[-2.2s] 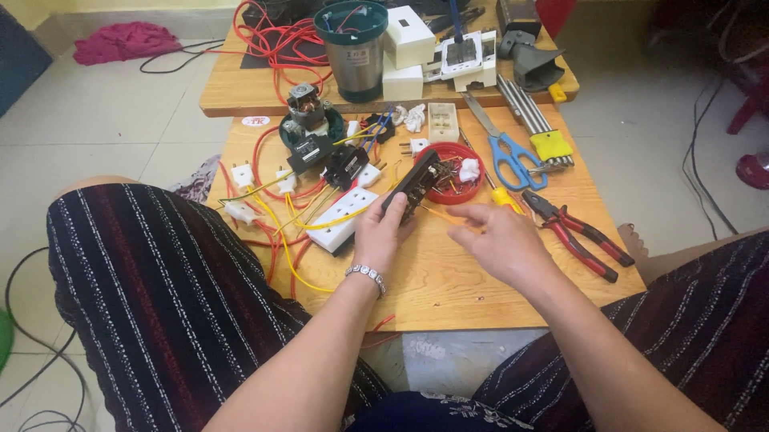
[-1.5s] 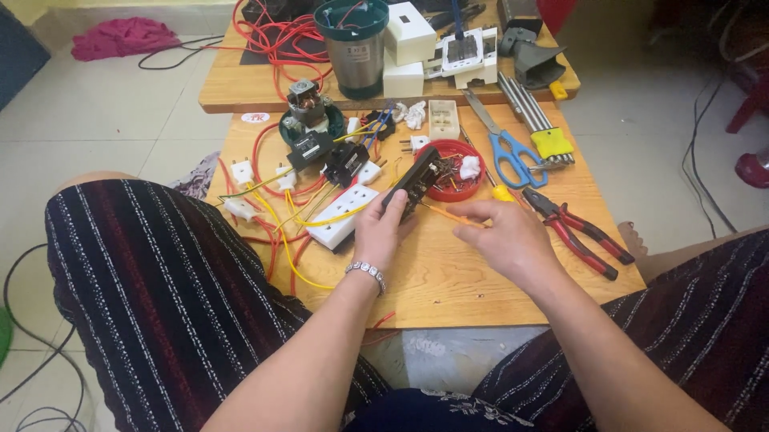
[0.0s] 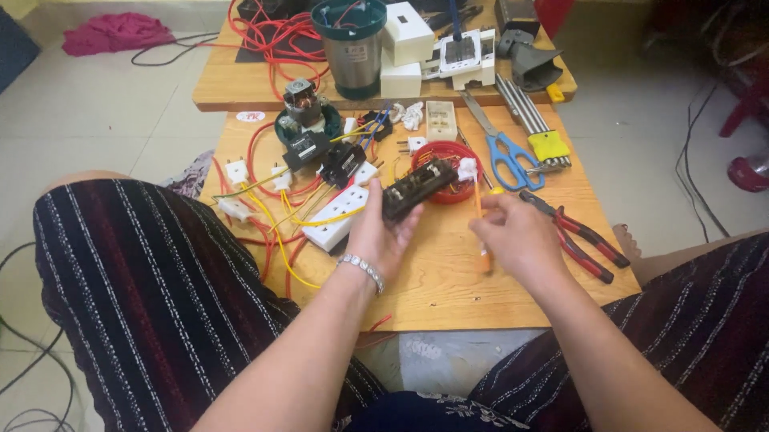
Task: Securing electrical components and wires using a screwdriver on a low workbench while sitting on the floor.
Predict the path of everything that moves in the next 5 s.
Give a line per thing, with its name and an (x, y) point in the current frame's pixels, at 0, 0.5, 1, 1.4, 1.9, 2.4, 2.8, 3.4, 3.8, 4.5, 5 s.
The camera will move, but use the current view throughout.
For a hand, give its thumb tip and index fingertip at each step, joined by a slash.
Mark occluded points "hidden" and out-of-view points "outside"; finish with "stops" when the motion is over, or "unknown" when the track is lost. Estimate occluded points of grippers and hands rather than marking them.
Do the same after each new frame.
black socket plate: (417, 187) (427, 186) (436, 195) (458, 207) (437, 233) (437, 233) (437, 233) (430, 228) (422, 231) (468, 170) (445, 183)
orange tester screwdriver: (482, 228) (456, 263) stops
yellow wire: (334, 217) (334, 217) (334, 217) (318, 222) (404, 179) (439, 189) (418, 192) (399, 191) (418, 157) (418, 167) (414, 183)
left hand: (372, 180)/(393, 194) (376, 164)/(403, 193) (402, 173)/(406, 190) (391, 188)/(390, 189) (393, 191)/(392, 185) (437, 208)/(433, 193) (411, 177)/(409, 168) (400, 170)/(403, 150) (415, 167)/(420, 161) (411, 177)/(408, 172) (423, 184)/(422, 177)
right hand: (475, 229)/(479, 210) (483, 191)/(468, 196) (472, 172)/(472, 170) (481, 181)/(494, 185) (457, 195)/(460, 189) (450, 176)/(449, 180) (442, 190)/(444, 204) (450, 249)/(444, 206) (428, 255)/(431, 211) (497, 149)/(459, 185) (477, 161)/(435, 201)

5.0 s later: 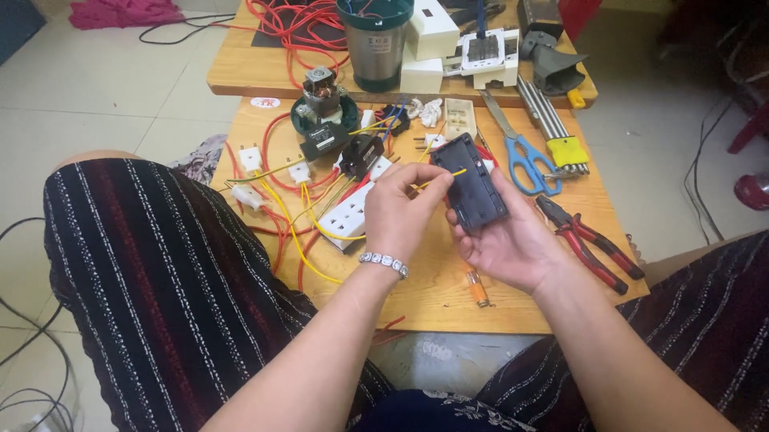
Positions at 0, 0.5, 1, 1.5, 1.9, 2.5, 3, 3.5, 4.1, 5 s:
black socket plate: (470, 182) (466, 184) (456, 187) (460, 182) (454, 187) (444, 192) stops
yellow wire: (435, 181) (431, 183) (417, 186) (445, 185) (348, 247) stops
left hand: (446, 182)/(445, 175) (445, 182)/(443, 176) (441, 179)/(442, 174) (442, 189)/(437, 199) (437, 184)/(433, 195) stops
right hand: (502, 162)/(455, 200) (496, 166)/(455, 201) (459, 189)/(457, 200) (445, 211)/(483, 190) (442, 217)/(476, 192) (453, 201)/(452, 178) (450, 200)/(450, 192) (454, 203)/(458, 208) (471, 178)/(466, 199) (466, 192)/(455, 196)

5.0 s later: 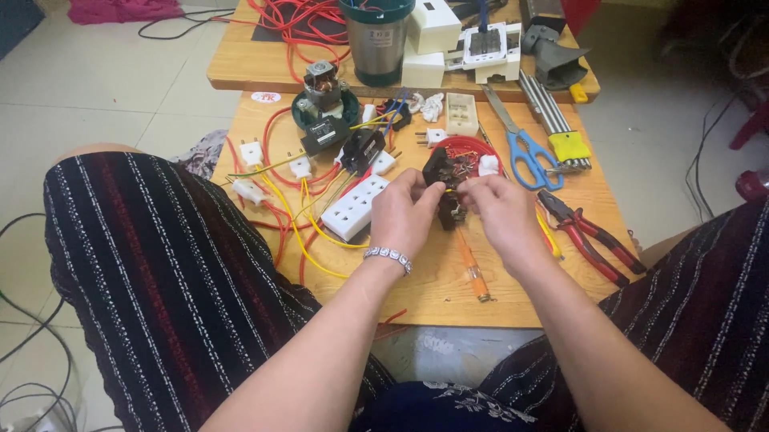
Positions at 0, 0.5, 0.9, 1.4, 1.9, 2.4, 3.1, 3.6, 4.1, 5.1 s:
black socket plate: (442, 187) (444, 188) (446, 190) (447, 190) (446, 191) (436, 183) (434, 181) (457, 191) (464, 185) (460, 192)
left hand: (437, 187)/(431, 192) (435, 190)/(430, 189) (440, 193)/(431, 193) (438, 196)/(436, 196) (437, 197)/(434, 196) (430, 191)/(427, 197) (436, 195)/(430, 205) (438, 183)/(431, 192) (448, 188)/(439, 171) (437, 190)/(439, 182)
right hand: (467, 187)/(456, 192) (462, 195)/(460, 188) (462, 195)/(460, 189) (464, 192)/(465, 188) (462, 193)/(464, 191) (454, 199)/(458, 199) (442, 194)/(448, 198) (478, 171)/(466, 175) (482, 170)/(476, 172) (477, 177)/(472, 179)

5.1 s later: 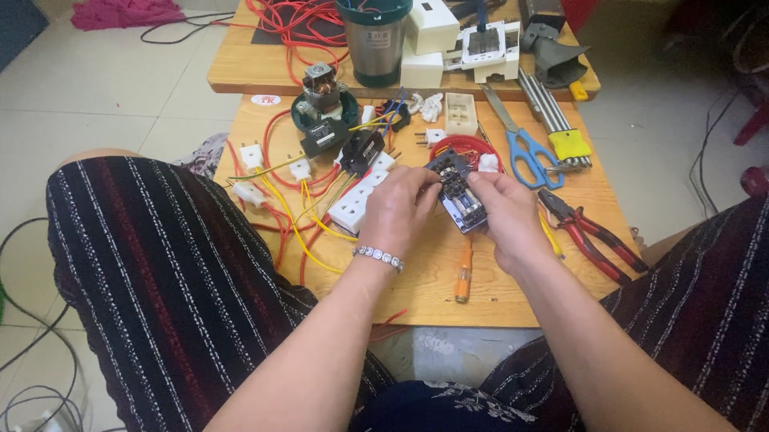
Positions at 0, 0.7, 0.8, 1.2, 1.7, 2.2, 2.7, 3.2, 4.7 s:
black socket plate: (457, 191) (454, 192) (453, 193) (450, 190) (449, 191) (443, 193) (446, 188) (448, 184) (429, 168)
orange tester screwdriver: (464, 266) (464, 266) (464, 266) (464, 266) (464, 266) (464, 266) (464, 266) (464, 266) (524, 280)
left hand: (433, 189)/(436, 181) (432, 190)/(431, 189) (429, 193)/(430, 192) (426, 193)/(430, 194) (426, 188)/(433, 194) (428, 190)/(421, 189) (431, 183)/(421, 183) (439, 173)/(427, 180) (420, 182)/(418, 172)
right hand: (473, 175)/(469, 178) (470, 178)/(468, 177) (469, 180)/(467, 177) (466, 180)/(467, 172) (469, 180)/(469, 173) (463, 183)/(462, 174) (463, 177)/(460, 167) (466, 170)/(462, 165) (493, 242)/(492, 245)

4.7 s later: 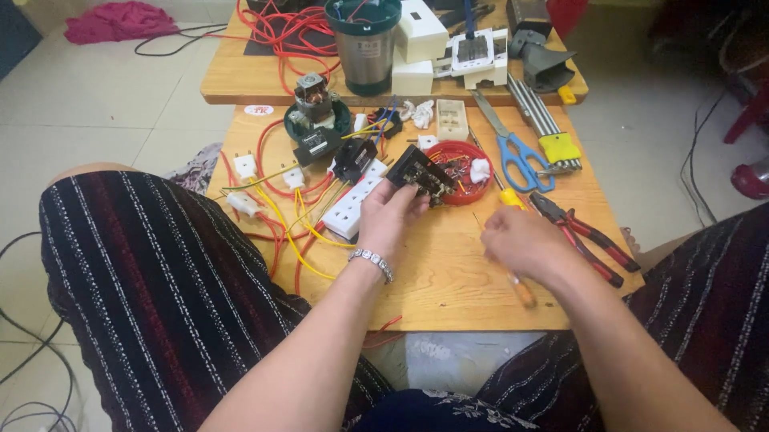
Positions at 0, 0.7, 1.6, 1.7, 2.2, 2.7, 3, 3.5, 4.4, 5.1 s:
orange tester screwdriver: (514, 282) (443, 213) (444, 207) (445, 206) (443, 206) (442, 205) (452, 219) (443, 210) (447, 216) (442, 206)
right hand: (485, 245)/(486, 249) (448, 228)/(444, 209) (452, 221)/(454, 213) (456, 216)/(454, 213) (453, 217)/(452, 223) (454, 215)/(449, 215) (456, 205)/(443, 219) (454, 209)/(442, 221) (453, 210)/(441, 214) (449, 220)/(445, 210)

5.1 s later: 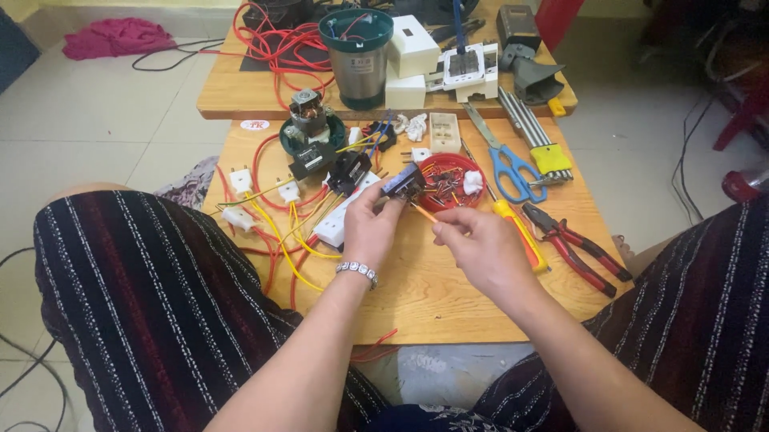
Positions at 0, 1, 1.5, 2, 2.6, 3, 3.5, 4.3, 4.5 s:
black socket plate: (402, 184) (402, 176) (403, 180) (403, 181) (401, 178) (401, 176) (401, 179) (426, 206) (428, 214)
orange tester screwdriver: (433, 218) (439, 220) (434, 221) (441, 230) (432, 221) (449, 204) (440, 209) (474, 233) (477, 282)
left hand: (403, 202)/(404, 183) (400, 197)/(399, 177) (403, 202)/(402, 180) (402, 201)/(402, 181) (398, 198)/(395, 186) (407, 188)/(395, 181) (411, 196)/(395, 185) (420, 189)/(408, 185) (430, 188)/(419, 184)
right hand: (440, 232)/(436, 222) (438, 235)/(428, 203) (437, 224)/(432, 210) (434, 220)/(431, 211) (436, 221)/(431, 207) (450, 210)/(446, 188) (448, 215)/(438, 194) (466, 245)/(469, 224) (459, 260)/(454, 238)

